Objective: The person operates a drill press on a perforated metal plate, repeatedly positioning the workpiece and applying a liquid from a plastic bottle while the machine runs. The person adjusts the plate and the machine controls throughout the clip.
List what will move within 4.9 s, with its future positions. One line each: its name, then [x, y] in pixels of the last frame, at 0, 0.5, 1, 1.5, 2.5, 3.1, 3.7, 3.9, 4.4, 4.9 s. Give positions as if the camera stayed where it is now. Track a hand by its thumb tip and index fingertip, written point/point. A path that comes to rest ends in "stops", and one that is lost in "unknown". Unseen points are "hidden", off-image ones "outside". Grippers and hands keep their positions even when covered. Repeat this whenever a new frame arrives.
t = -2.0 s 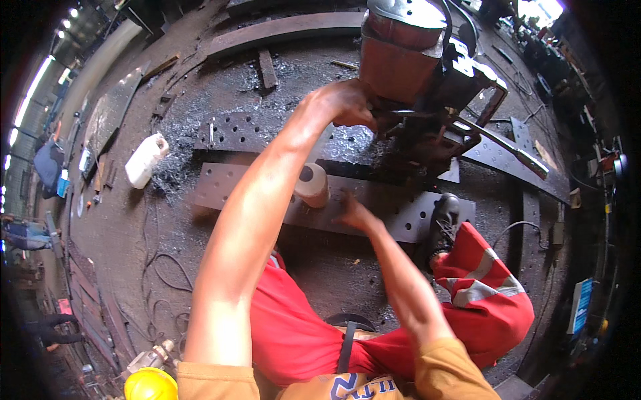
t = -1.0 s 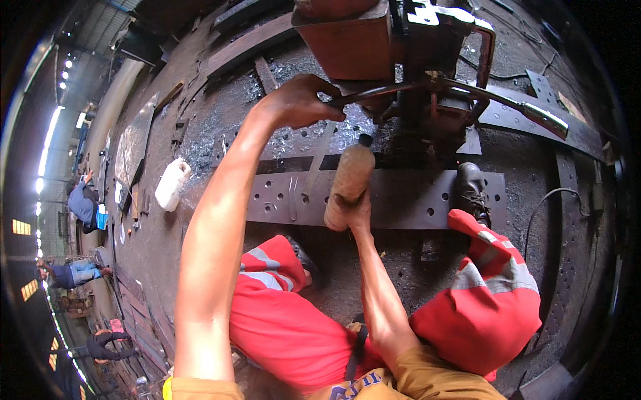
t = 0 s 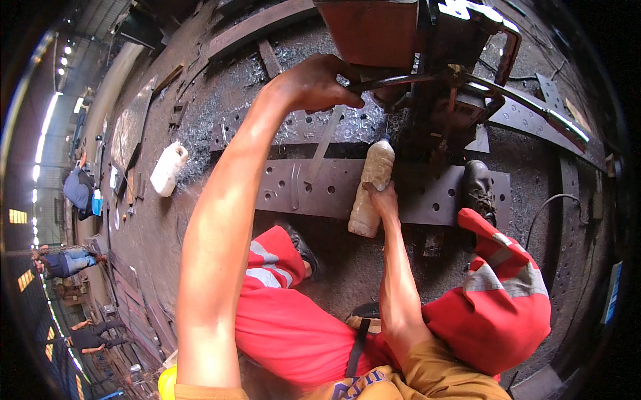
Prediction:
plastic squeeze bottle with blue cap: [372, 187] [370, 189] [369, 190] [380, 186] [384, 184] [381, 185] [378, 187] [377, 190] [383, 183] [387, 179]
left hand: [363, 104]/[356, 91] [361, 103]/[355, 91] [364, 105]/[358, 91] [373, 100]/[365, 76] [390, 94]/[376, 78] [393, 97]/[382, 75] [376, 100]/[367, 81] [377, 106]/[366, 84] [386, 103]/[370, 85] [393, 93]/[383, 73]
right hand: [367, 185]/[384, 182] [365, 187]/[384, 185] [366, 187]/[384, 185] [372, 183]/[381, 178] [374, 181]/[388, 170] [374, 180]/[383, 173] [370, 182]/[380, 173] [369, 184]/[380, 175] [375, 180]/[386, 171] [379, 174]/[392, 167]

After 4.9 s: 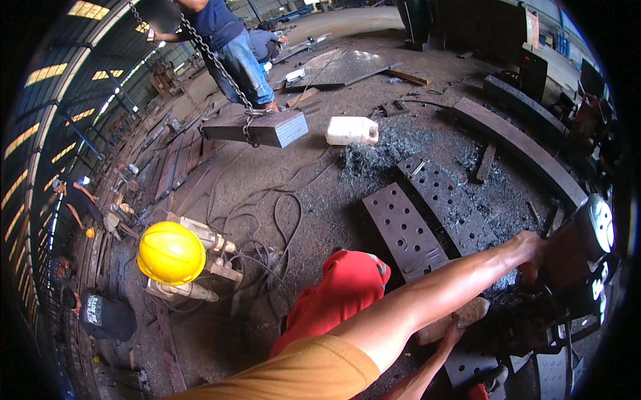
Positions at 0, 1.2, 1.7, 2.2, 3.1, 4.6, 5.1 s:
plastic squeeze bottle with blue cap: [454, 320] [447, 319] [447, 319] [443, 316] [441, 318] [459, 309] [453, 305]
left hand: [523, 285]/[530, 269] [515, 281]/[523, 263] [514, 282]/[522, 263] [522, 275]/[525, 260] [515, 279]/[519, 266] stops
right hand: [456, 313]/[462, 316] [446, 312]/[454, 318] [446, 311]/[454, 316] [438, 308]/[446, 309] [440, 312]/[449, 320] [445, 310]/[467, 311] [437, 307]/[463, 305]

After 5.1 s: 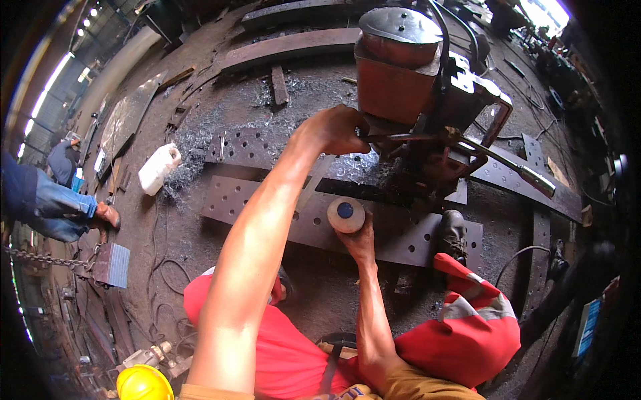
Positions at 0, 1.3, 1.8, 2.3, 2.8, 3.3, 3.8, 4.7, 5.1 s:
right hand: [336, 229]/[358, 206] [571, 317]/[577, 334] [534, 351]/[550, 346] [535, 245]/[551, 251] [284, 81]/[279, 72] [413, 145]/[420, 124] [421, 280]/[420, 273] [416, 258]/[414, 251] [416, 254]/[415, 245]

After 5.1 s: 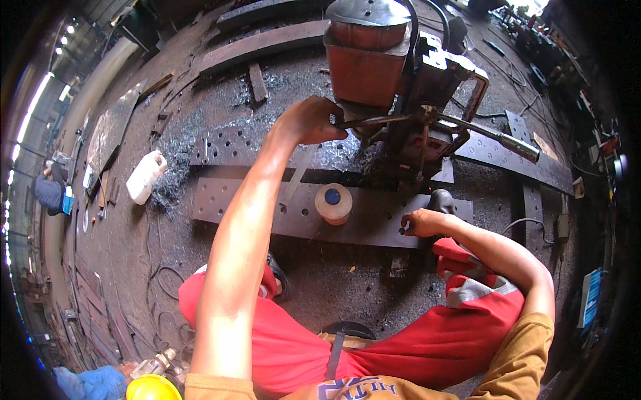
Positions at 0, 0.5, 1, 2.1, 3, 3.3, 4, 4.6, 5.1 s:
plastic squeeze bottle with blue cap: [334, 204] [334, 204] [334, 204] [331, 205] [336, 215] stops
right hand: [405, 236]/[404, 227] [404, 240]/[402, 231] [402, 240]/[401, 232] [317, 226]/[348, 200] [332, 208]/[342, 202] [334, 210]/[342, 205] stops

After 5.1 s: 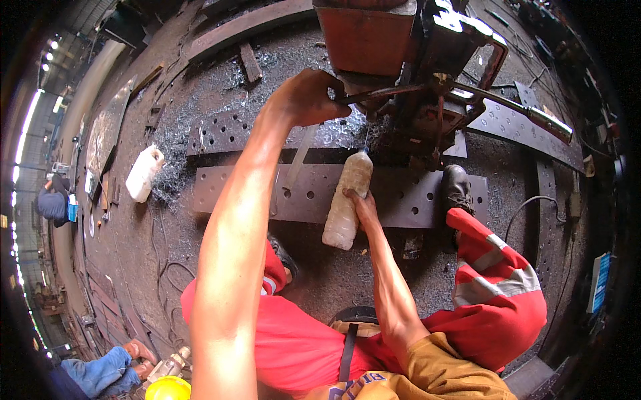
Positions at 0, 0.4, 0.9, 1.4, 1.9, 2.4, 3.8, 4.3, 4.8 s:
plastic squeeze bottle with blue cap: [347, 199] [347, 199] [348, 200] [349, 201] [349, 200] [336, 169] [354, 164] [323, 177] [323, 177]
left hand: [344, 112]/[339, 97] [348, 112]/[336, 101] [344, 111]/[341, 98] [343, 112]/[342, 100] [346, 111]/[337, 99] [350, 112]/[350, 96] [366, 110]/[362, 95] [374, 103]/[371, 89] [371, 110]/[372, 93]

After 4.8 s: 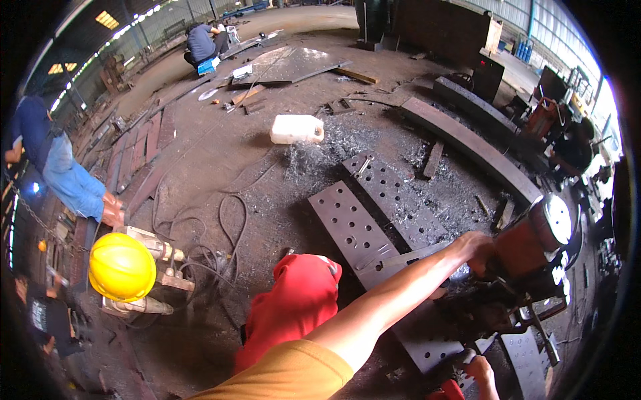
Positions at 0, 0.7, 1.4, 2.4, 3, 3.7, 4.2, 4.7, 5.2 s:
left hand: [476, 275]/[484, 266] [470, 268]/[473, 261] [470, 265]/[469, 255] [464, 266]/[465, 254] [465, 265]/[464, 254] [469, 269]/[468, 256] stops
right hand: [459, 361]/[464, 355] [460, 332]/[461, 325] [468, 318]/[466, 328] [461, 321]/[459, 325] [464, 319]/[460, 323] [469, 322]/[466, 328] stops

